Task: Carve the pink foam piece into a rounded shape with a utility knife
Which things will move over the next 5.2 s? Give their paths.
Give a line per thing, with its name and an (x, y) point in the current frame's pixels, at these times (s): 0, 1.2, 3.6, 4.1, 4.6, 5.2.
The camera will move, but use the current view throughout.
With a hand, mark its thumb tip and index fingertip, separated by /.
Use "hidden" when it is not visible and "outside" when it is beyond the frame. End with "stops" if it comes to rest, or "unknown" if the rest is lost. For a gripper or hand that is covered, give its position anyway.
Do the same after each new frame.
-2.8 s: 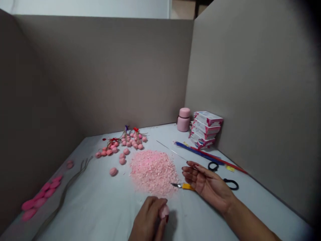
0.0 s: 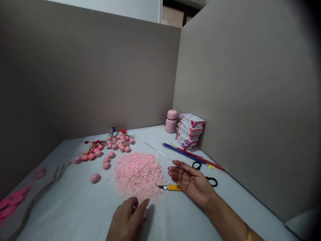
pink foam piece: (144, 213) (137, 202) hidden (141, 207) (142, 208) (144, 217)
yellow utility knife: (174, 188) (165, 189) (172, 211) (172, 208) (172, 207) (182, 199)
left hand: (141, 209)/(149, 202) (138, 200)/(143, 194) unknown
right hand: (180, 165)/(175, 163) (162, 190)/(156, 192) (155, 212)/(153, 219) (155, 206)/(152, 214) (156, 204)/(153, 214) (160, 194)/(157, 196)

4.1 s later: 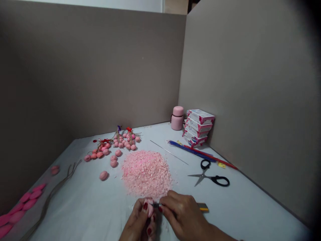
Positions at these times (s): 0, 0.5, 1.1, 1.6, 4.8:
pink foam piece: (149, 206) (149, 207) (152, 216) (163, 221) hidden
yellow utility knife: (181, 207) (182, 207) (186, 201) stops
left hand: (150, 201)/(152, 205) (150, 203)/(151, 211) (154, 212)/(161, 207) (165, 231)/(169, 225) unknown
right hand: (163, 205)/(160, 213) (164, 203)/(161, 213) (168, 193)/(165, 195) (169, 195)/(166, 194) (166, 198)/(166, 211)

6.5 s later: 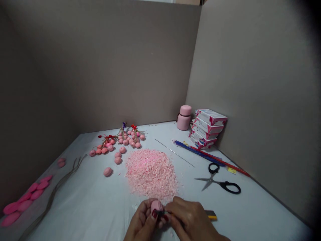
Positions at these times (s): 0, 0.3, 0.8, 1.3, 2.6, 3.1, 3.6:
pink foam piece: (156, 208) (162, 214) (161, 205) (162, 215) hidden (157, 207) hidden
yellow utility knife: (187, 215) (192, 204) (192, 206) (192, 206) (191, 206) (185, 214) (189, 205)
left hand: (157, 208)/(160, 204) (161, 213)/(163, 209) (160, 222)/(170, 212) (161, 226)/(174, 213) unknown
right hand: (169, 213)/(166, 222) (172, 200)/(171, 211) (173, 198)/(171, 201) (174, 200)/(171, 199) (173, 197)/(170, 207) (168, 214)/(165, 220) (170, 202)/(170, 213)

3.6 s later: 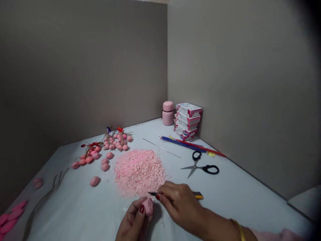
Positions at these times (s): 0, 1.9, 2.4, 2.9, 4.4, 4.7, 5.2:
yellow utility knife: (176, 195) (177, 198) (174, 200) (174, 202) (175, 201) (180, 193) (173, 202)
right hand: (159, 196)/(160, 206) (160, 194)/(161, 205) (158, 200)/(158, 211) (157, 206)/(158, 215) (158, 204)/(159, 213) (160, 191)/(162, 202) (157, 205)/(157, 214)

